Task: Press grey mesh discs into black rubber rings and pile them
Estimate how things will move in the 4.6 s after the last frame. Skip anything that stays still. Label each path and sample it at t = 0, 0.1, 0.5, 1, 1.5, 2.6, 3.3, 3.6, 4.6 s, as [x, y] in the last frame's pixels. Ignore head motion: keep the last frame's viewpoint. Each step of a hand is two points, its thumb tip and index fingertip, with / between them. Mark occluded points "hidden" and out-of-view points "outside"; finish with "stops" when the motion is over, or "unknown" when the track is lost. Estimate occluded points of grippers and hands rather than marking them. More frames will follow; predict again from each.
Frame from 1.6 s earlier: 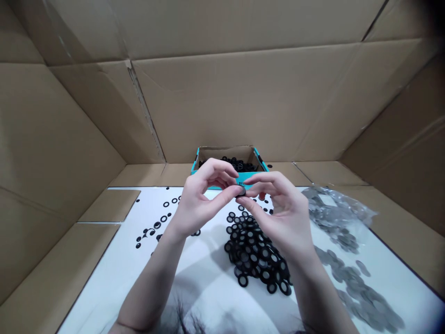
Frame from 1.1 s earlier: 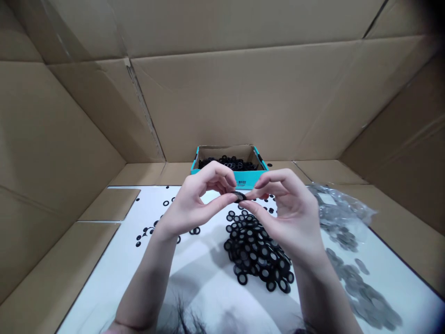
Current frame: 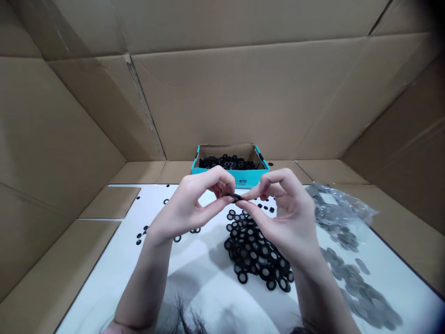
black rubber ring with grey mesh: [236, 198] [235, 199] [235, 193] [237, 197] [237, 194] [233, 196] [235, 197] [237, 194] [245, 198]
left hand: [230, 197]/[230, 199] [229, 198]/[233, 199] [232, 193]/[239, 191] [230, 197]/[232, 199] [232, 195]/[240, 195] [227, 198]/[236, 198] [231, 198]/[242, 193] [235, 196]/[242, 186] [252, 214]/[254, 180]
right hand: [242, 199]/[260, 195] [240, 199]/[257, 193] [242, 196]/[250, 185] [243, 199]/[262, 195] [243, 197]/[254, 190] [241, 196]/[259, 198] [247, 199]/[264, 204] [245, 199]/[256, 200] [248, 195]/[260, 189]

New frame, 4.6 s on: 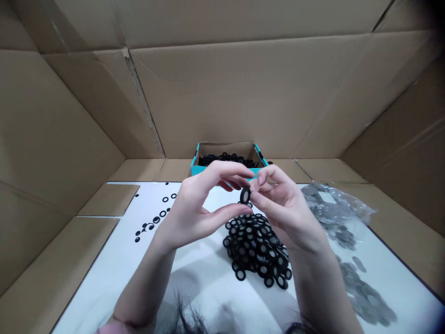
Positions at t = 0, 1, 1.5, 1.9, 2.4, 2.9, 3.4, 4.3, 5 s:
black rubber ring with grey mesh: [245, 196] [244, 202] [245, 192] [237, 202] [241, 195] [249, 200] [271, 232] hidden hidden
left hand: [252, 212]/[255, 178] [240, 203]/[265, 194] [239, 197]/[245, 180] [228, 191]/[245, 182] [228, 193]/[249, 183] [235, 193]/[245, 178] [192, 199]/[193, 195] [184, 206]/[183, 202] [182, 202]/[181, 198]
right hand: [248, 192]/[260, 187] [241, 200]/[255, 182] [243, 193]/[265, 176] [238, 202]/[251, 182] [241, 198]/[254, 181] [245, 202]/[249, 194] [272, 235]/[270, 233] [316, 249]/[317, 246] [329, 243]/[326, 246]

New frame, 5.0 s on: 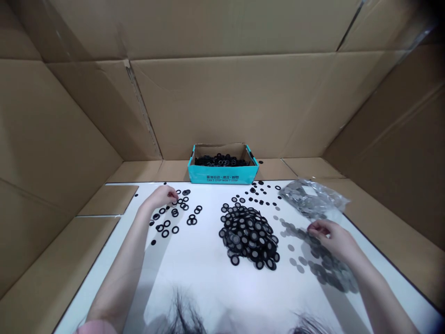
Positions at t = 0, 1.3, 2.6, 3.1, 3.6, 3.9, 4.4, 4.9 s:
black rubber ring: [175, 201] [222, 176] [226, 177] [225, 183] [226, 175] [224, 178] [224, 178] [221, 182]
grey mesh disc: [307, 231] [229, 178] [226, 177] [225, 183] [226, 175] [224, 178] [224, 178] [222, 184]
left hand: [181, 200]/[179, 197] [223, 180]/[218, 171] [226, 176]/[227, 166] [224, 183]/[227, 176] [224, 175]/[228, 163] [225, 179]/[229, 171] [226, 179]/[227, 169] [217, 185]/[224, 181]
right hand: [311, 230]/[310, 233] [230, 179]/[234, 173] [229, 181]/[234, 176] [232, 185]/[239, 182] [228, 178]/[238, 173] [231, 178]/[244, 176] [229, 179]/[237, 175] [230, 183]/[245, 177]

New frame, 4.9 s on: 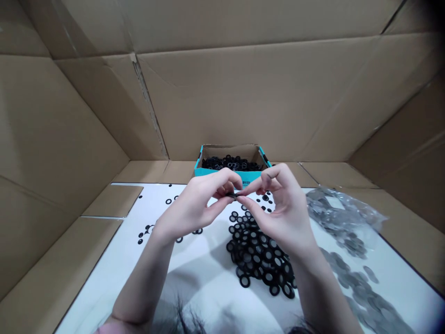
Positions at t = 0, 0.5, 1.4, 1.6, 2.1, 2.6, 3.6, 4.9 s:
left hand: [228, 197]/[236, 194] [234, 192]/[240, 184] [231, 196]/[239, 192] [227, 196]/[238, 191] [232, 198]/[242, 195] [247, 205]/[251, 177] [245, 201]/[253, 175] [202, 221]/[200, 217]
right hand: [243, 195]/[264, 191] [244, 191]/[262, 188] [245, 196]/[261, 194] [241, 197]/[255, 195] [244, 197]/[258, 194] [245, 192]/[264, 184] [245, 187]/[254, 182] [311, 243]/[314, 239]

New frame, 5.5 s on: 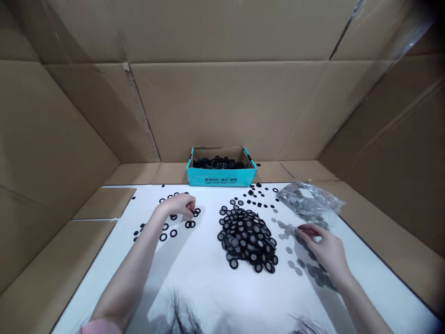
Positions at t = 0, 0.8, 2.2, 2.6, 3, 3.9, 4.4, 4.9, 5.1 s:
black rubber ring: [194, 214] [198, 206] [217, 194] [226, 183] [229, 180] [226, 184] stops
grey mesh disc: [295, 229] [296, 217] [279, 200] [231, 185] [230, 180] [226, 185] stops
left hand: [196, 214]/[193, 211] [200, 208]/[194, 205] [220, 198]/[212, 192] [232, 193]/[223, 177] [231, 182]/[228, 176] [226, 185]/[225, 174] [228, 187]/[224, 180] [228, 188]/[225, 183] [224, 189]/[224, 186]
right hand: [298, 229]/[299, 232] [297, 217]/[297, 219] [278, 201]/[282, 205] [236, 183]/[239, 181] [234, 179]/[235, 177] [233, 185]/[249, 179] [234, 187]/[252, 183] stops

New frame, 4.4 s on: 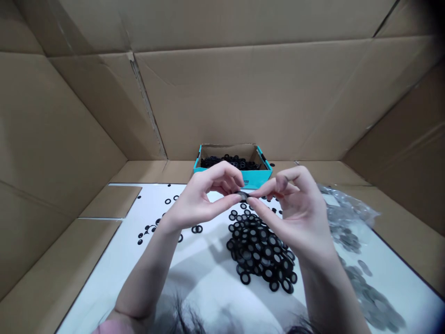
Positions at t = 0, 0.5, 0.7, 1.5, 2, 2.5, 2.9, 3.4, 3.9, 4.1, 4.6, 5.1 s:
black rubber ring: [243, 195] [242, 198] [241, 197] [240, 194] [237, 191] [234, 197] [237, 193] [234, 196] [235, 198] [235, 195] [234, 195] [245, 198]
grey mesh disc: [243, 197] [242, 198] [241, 198] [240, 194] [237, 191] [234, 197] [237, 193] [234, 196] [235, 198] [235, 195] [234, 195] [246, 198]
left hand: [244, 197]/[240, 189] [244, 199]/[241, 193] [240, 199]/[240, 196] [239, 195]/[245, 194] [238, 194]/[244, 183] [232, 198]/[242, 188] [241, 197]/[246, 182] [234, 198]/[240, 189] [236, 200]/[239, 197] [235, 197]/[238, 189] [233, 196]/[240, 192] [254, 214]/[256, 182]
right hand: [251, 196]/[276, 194] [252, 198]/[279, 197] [250, 198]/[277, 197] [250, 195]/[271, 193] [248, 193]/[255, 189] [243, 197]/[257, 194] [246, 195]/[255, 189] [245, 198]/[258, 196] [244, 198]/[263, 197] [242, 197]/[258, 197] [245, 196]/[260, 193] [248, 196]/[259, 189]

